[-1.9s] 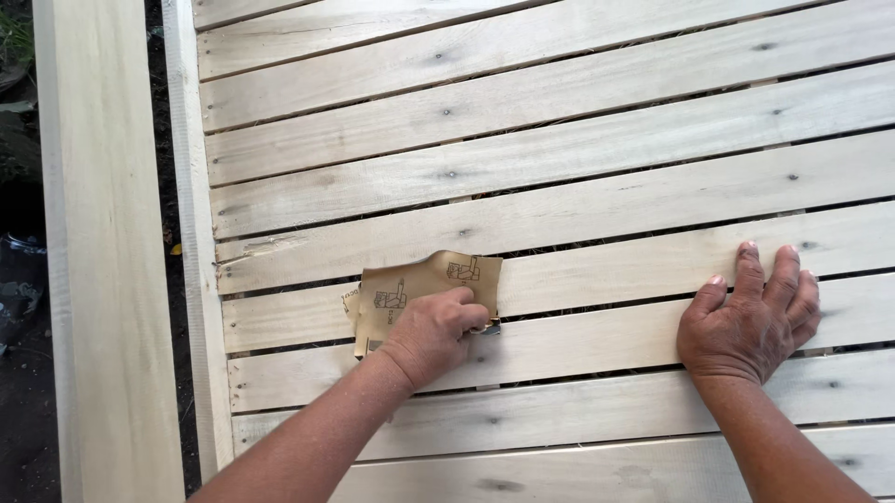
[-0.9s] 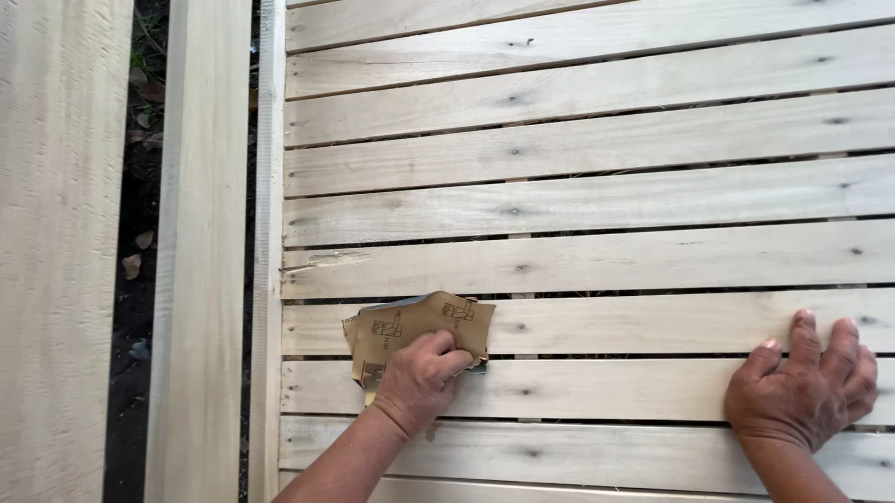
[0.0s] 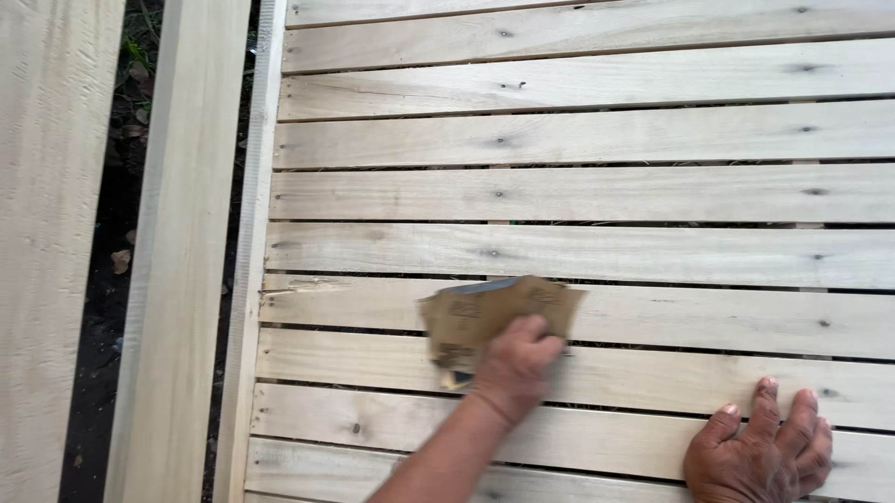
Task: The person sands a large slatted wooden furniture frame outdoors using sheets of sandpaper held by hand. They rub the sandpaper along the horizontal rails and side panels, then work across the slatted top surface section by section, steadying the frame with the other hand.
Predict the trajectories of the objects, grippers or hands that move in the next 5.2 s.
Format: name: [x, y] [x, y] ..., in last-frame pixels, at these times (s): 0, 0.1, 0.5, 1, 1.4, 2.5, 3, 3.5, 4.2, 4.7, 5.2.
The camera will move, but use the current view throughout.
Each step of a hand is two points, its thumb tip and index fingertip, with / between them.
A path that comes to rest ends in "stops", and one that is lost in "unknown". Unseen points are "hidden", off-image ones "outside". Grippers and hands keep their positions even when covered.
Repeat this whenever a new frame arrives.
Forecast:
brown-backed sandpaper sheets: [498, 327] [509, 329] [305, 284] [375, 257] [514, 251] [537, 203] [526, 203] [509, 202] [487, 208] [661, 205] [586, 159]
left hand: [531, 356]/[544, 353] [534, 353]/[547, 346] [360, 297]/[366, 283] [421, 287]/[437, 275] [538, 292]/[551, 282] [582, 230]/[604, 230] [571, 236]/[579, 238] [560, 232]/[579, 230] [537, 237]/[552, 235] [680, 241]/[703, 236] [612, 176]/[636, 160]
right hand: [729, 409]/[768, 392] [728, 408]/[767, 391] [726, 410]/[761, 395] [723, 410]/[755, 398] [713, 411]/[746, 392] [707, 410]/[740, 385] [706, 408]/[736, 384] [747, 343]/[810, 325] [741, 281]/[831, 276] stops

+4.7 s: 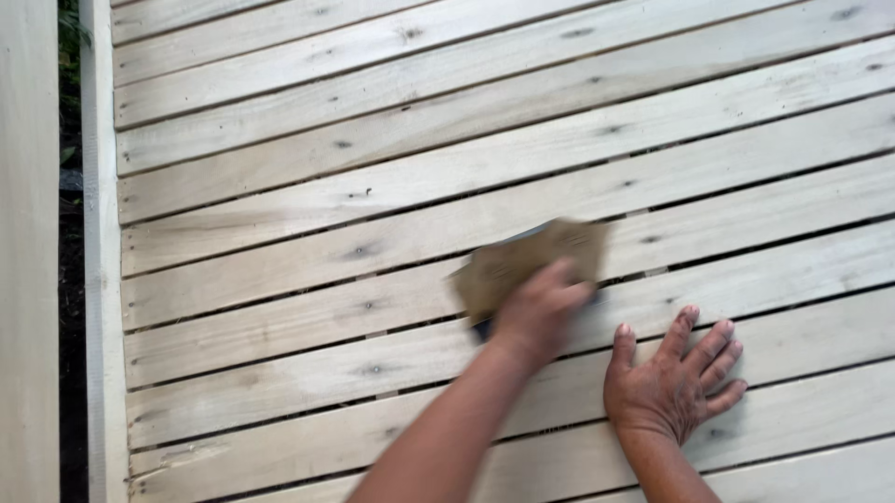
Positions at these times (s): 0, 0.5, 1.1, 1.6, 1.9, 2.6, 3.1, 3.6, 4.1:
brown-backed sandpaper sheets: [530, 274] [452, 244] [293, 273] [152, 311] [372, 241] [367, 268] [258, 299] [269, 289] [325, 217]
left hand: [555, 306]/[574, 297] [480, 255]/[498, 235] [342, 265]/[348, 248] [220, 272]/[225, 265] [391, 260]/[409, 239] [401, 292]/[408, 273] [288, 318]/[290, 286] [317, 338]/[307, 284] [367, 235]/[359, 195]
right hand: [621, 330]/[695, 308] [623, 332]/[694, 310] [629, 331]/[698, 312] [625, 325]/[678, 285] [504, 257]/[554, 219] [509, 264]/[560, 228] [514, 265]/[565, 234] [513, 267]/[565, 235] [507, 270]/[555, 233]

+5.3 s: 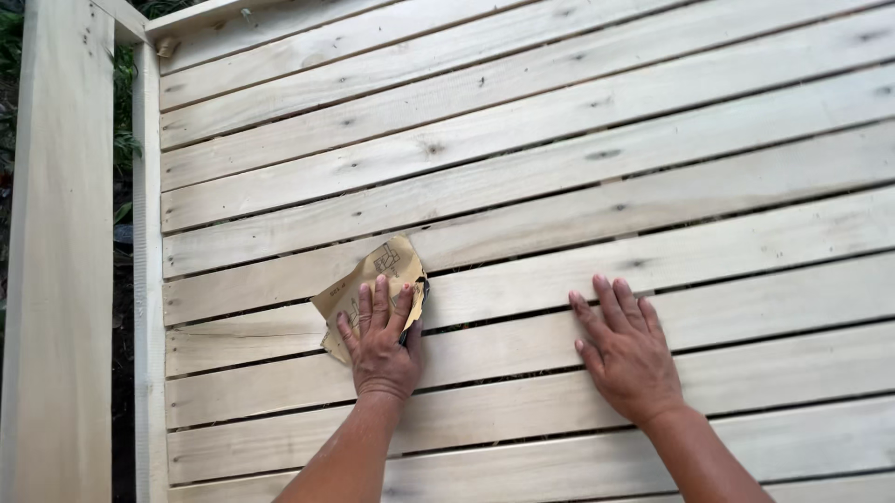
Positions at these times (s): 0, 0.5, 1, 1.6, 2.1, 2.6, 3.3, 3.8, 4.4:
brown-backed sandpaper sheets: [373, 298] [380, 292] [237, 284] [219, 261] [250, 240] [398, 166] [296, 196] [432, 204] [438, 207]
left hand: [419, 319]/[409, 282] [424, 314]/[418, 273] [276, 303]/[274, 270] [254, 276]/[258, 240] [275, 253]/[283, 217] [396, 190]/[415, 165] [310, 216]/[326, 180] [423, 245]/[444, 208] [427, 243]/[450, 215]
right hand: [574, 339]/[572, 290] [520, 311]/[531, 276] [353, 356]/[373, 307] [382, 297]/[391, 251] [378, 297]/[378, 255] [390, 296]/[389, 253] [433, 298]/[438, 257] [453, 304]/[465, 264] [447, 301]/[466, 264]

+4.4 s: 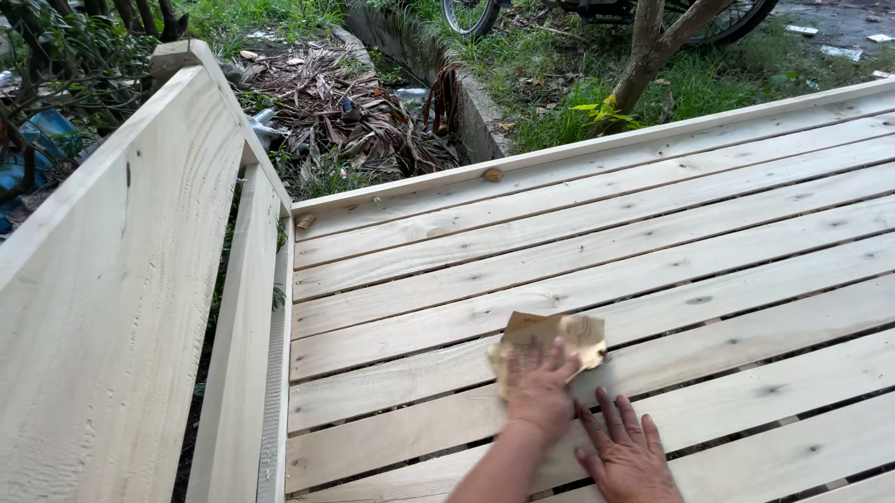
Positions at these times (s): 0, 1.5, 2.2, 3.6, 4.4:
brown-backed sandpaper sheets: [547, 352] [330, 373] [385, 391] [409, 497] [349, 420]
left hand: [541, 388]/[556, 360] [368, 382]/[367, 349] [414, 408]/[417, 372] outside/[430, 470] [384, 447]/[383, 414]
right hand: [577, 448]/[584, 407] [584, 442]/[587, 400] [581, 436]/[583, 396] [621, 477]/[618, 421] outside/[590, 439]

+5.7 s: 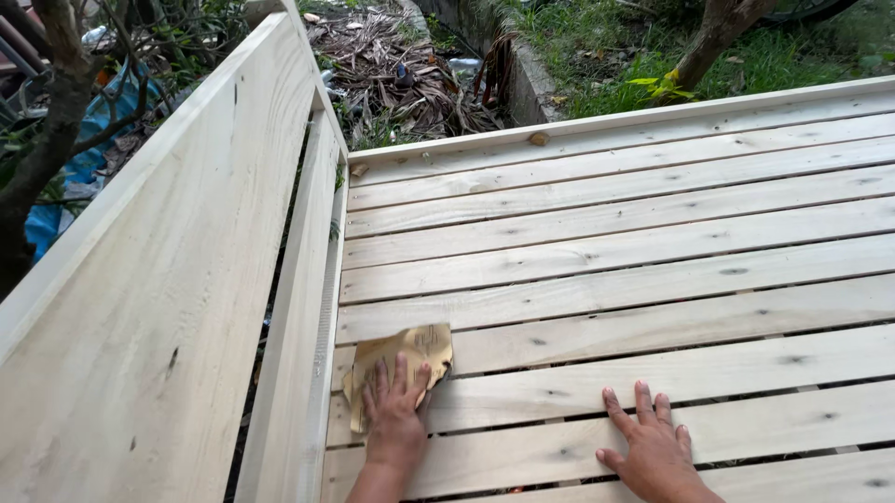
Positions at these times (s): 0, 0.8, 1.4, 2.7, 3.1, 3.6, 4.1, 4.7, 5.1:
brown-backed sandpaper sheets: [399, 370] [373, 317] [395, 337] [369, 276] [473, 270] [573, 321] [514, 306] [529, 347] [549, 375]
left hand: [409, 388]/[425, 352] [399, 326]/[405, 298] [431, 349]/[439, 323] [406, 269]/[382, 254] [490, 280]/[487, 252] [563, 352]/[590, 324] [536, 344]/[547, 309] [539, 392]/[565, 353] [557, 426]/[588, 382]
right hand: [600, 454]/[606, 391] [600, 455]/[601, 393] [602, 456]/[601, 392] [596, 459]/[620, 391] [598, 463]/[618, 389] [601, 461]/[620, 387] [608, 466]/[616, 395] outside/[698, 468] outside/[755, 485]

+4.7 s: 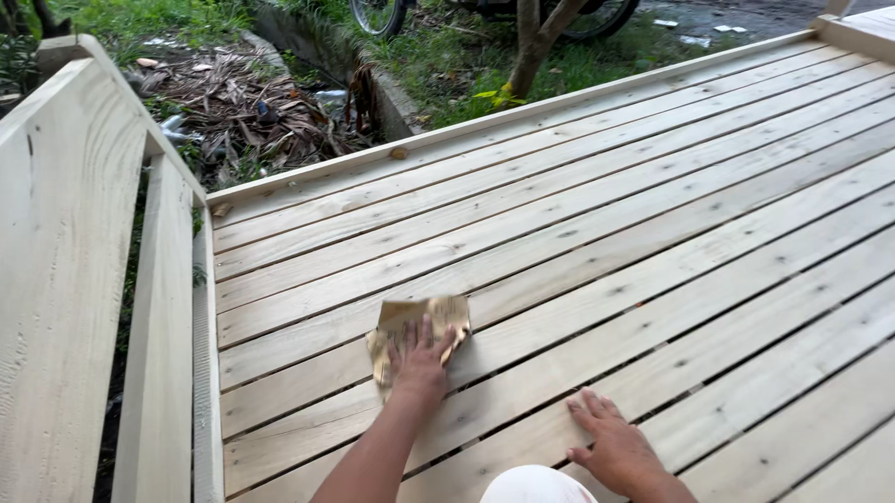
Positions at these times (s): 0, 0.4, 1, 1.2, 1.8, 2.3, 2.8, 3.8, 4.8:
brown-backed sandpaper sheets: [418, 340] [439, 359] [493, 378] [505, 355] [503, 339] [502, 314] [503, 319] [422, 393] [345, 451]
left hand: [435, 377]/[451, 336] [455, 403]/[473, 356] [507, 422]/[530, 380] [518, 402]/[540, 358] [513, 384]/[533, 341] [517, 351]/[537, 314] [517, 357]/[536, 322] [433, 433]/[455, 383] [360, 490]/[380, 423]
right hand: [572, 455]/[573, 400] [612, 434]/[618, 400] [599, 371]/[607, 353] [595, 383]/[603, 359] [585, 399]/[591, 375] [574, 397]/[581, 373] [574, 394]/[577, 374] [566, 399]/[574, 374] [551, 410]/[555, 383]

